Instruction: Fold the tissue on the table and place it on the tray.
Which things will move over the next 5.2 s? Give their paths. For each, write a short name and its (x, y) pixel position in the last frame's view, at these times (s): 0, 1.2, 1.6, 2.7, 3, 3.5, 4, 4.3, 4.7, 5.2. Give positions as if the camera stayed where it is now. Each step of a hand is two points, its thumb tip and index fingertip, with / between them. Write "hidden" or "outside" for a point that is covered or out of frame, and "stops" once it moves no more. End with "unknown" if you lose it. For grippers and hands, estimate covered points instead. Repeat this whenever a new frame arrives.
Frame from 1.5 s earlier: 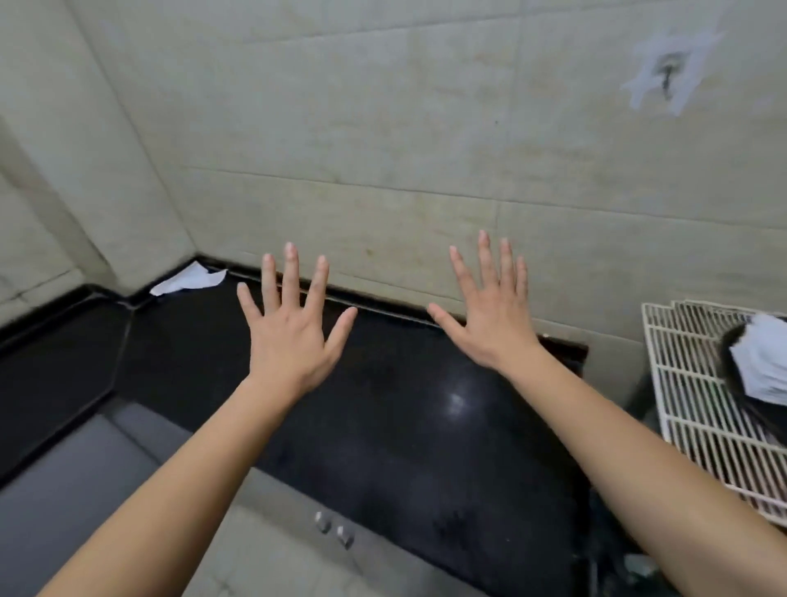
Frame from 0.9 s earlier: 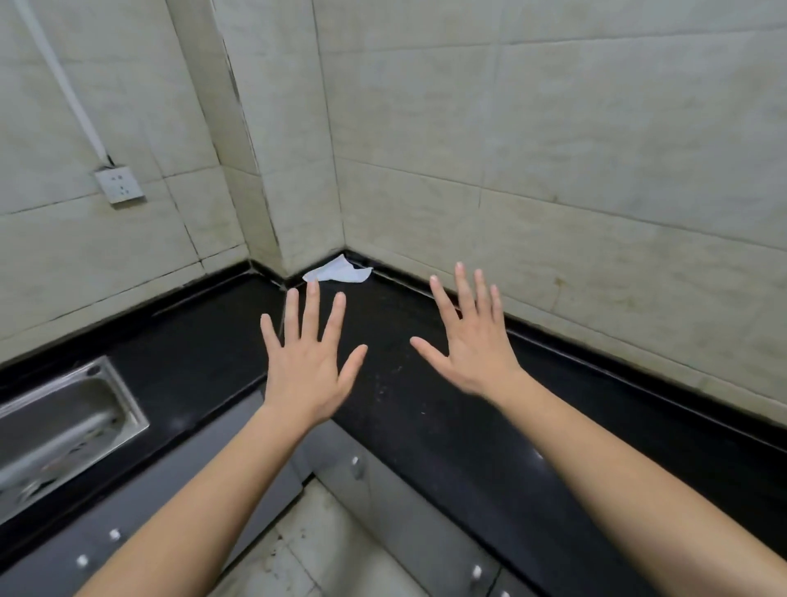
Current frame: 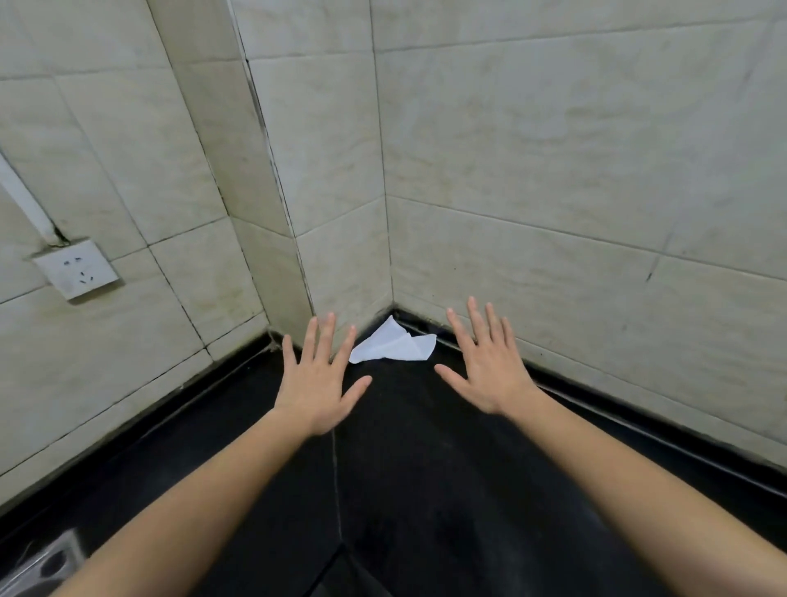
white tissue: (393, 345) (399, 341) (398, 336) (395, 362) (403, 374) (394, 461) (399, 440) (403, 440) (402, 438) (410, 437)
left hand: (368, 371)/(348, 321) (397, 343)/(391, 330) (399, 342)/(397, 342) (363, 329)/(366, 326) (352, 393)/(357, 386) (324, 505)/(331, 499) (359, 421)/(359, 417) (363, 414)/(362, 414) (364, 409)/(361, 407) (370, 436)/(370, 417)
right hand: (439, 361)/(455, 306) (414, 359)/(418, 362) (417, 359)/(415, 358) (457, 359)/(452, 357) (455, 412)/(451, 408) (437, 522)/(435, 520) (446, 446)/(448, 443) (451, 426)/(453, 428) (450, 424)/(458, 422) (392, 426)/(399, 404)

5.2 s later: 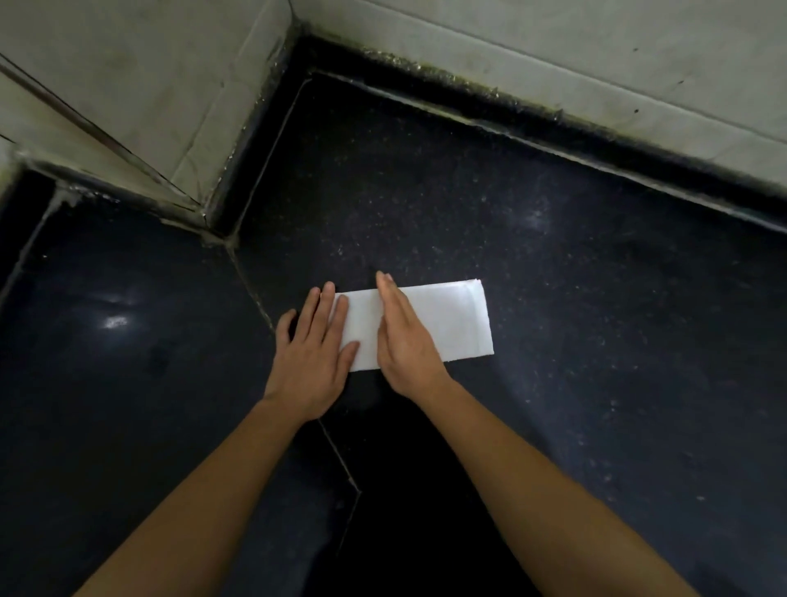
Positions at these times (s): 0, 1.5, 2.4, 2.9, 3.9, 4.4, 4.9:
white tissue: (416, 320) (404, 325) (408, 324) (401, 309) (364, 304) (368, 313) (363, 320)
left hand: (351, 340)/(336, 299) (364, 322)/(351, 283) (368, 350)/(348, 308) (336, 323)/(323, 290) (316, 288)/(316, 278) (322, 299)/(321, 295) (322, 296)/(323, 292)
right hand: (384, 318)/(384, 274) (489, 303)/(500, 278) (476, 320)/(482, 315) (467, 281)/(464, 270) (337, 344)/(334, 314) (371, 370)/(351, 353) (380, 327)/(381, 279)

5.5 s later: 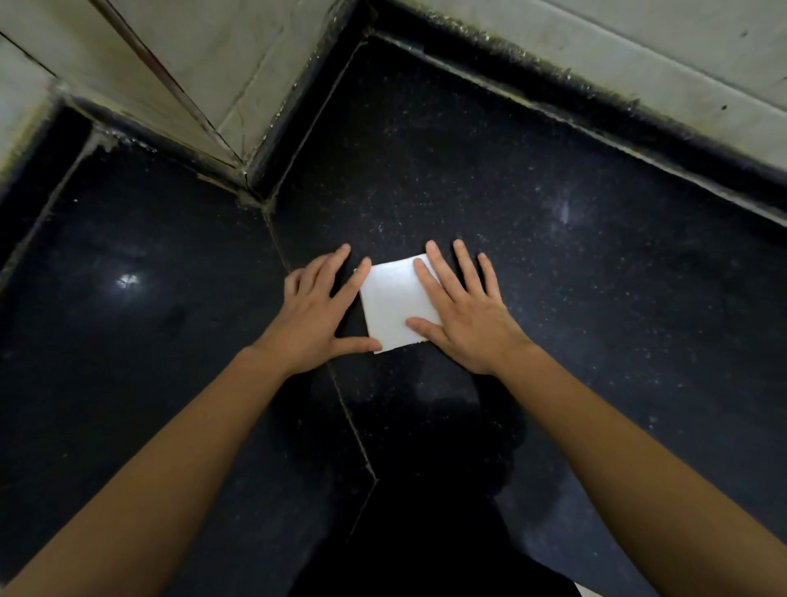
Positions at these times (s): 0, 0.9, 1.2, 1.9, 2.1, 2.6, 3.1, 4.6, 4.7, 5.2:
white tissue: (398, 303) (433, 296) (440, 276) (725, 504) outside outside outside outside outside outside
left hand: (378, 343)/(363, 259) (361, 267)/(327, 236) (376, 228)/(422, 261) (696, 454)/(747, 402) outside outside outside unknown
right hand: (412, 319)/(424, 261) (439, 279)/(439, 270) (473, 263)/(458, 253) outside/(751, 476) outside outside outside outside outside outside

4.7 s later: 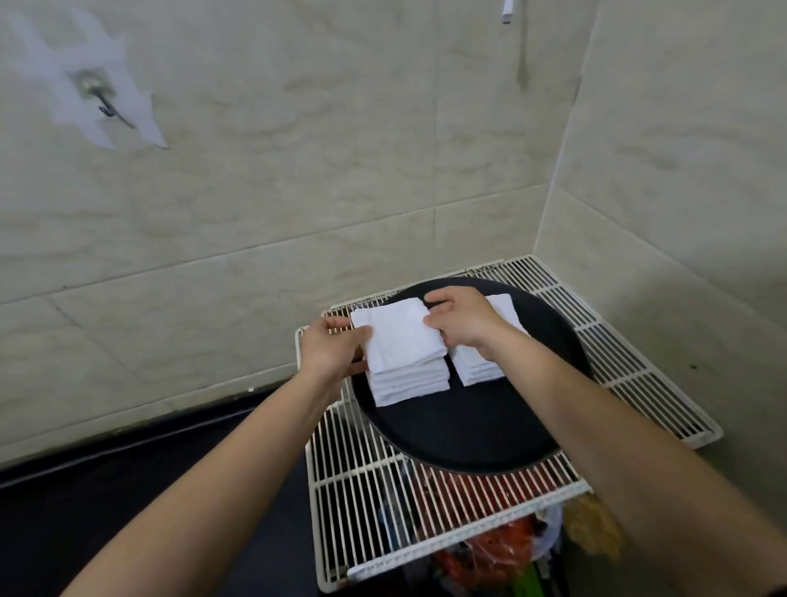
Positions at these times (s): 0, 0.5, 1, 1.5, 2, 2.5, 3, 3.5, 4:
white tissue: (398, 334) (400, 348) (396, 346) (404, 342) (404, 344) (401, 341) (402, 342) (413, 341) (414, 344)
left hand: (369, 331)/(351, 324) (370, 348)/(353, 343) (368, 337)/(362, 312) (363, 316)/(352, 297) (395, 291)/(404, 316) (344, 296)/(354, 300) (381, 359)/(384, 343) (393, 363)/(398, 336) (394, 363)/(395, 333)
right hand: (429, 320)/(425, 300) (432, 342)/(428, 319) (417, 345)/(412, 312) (429, 376)/(415, 368) (418, 416)/(388, 406) (460, 360)/(441, 358) (522, 330)/(526, 318) (510, 336)/(502, 317) (459, 336)/(453, 301)

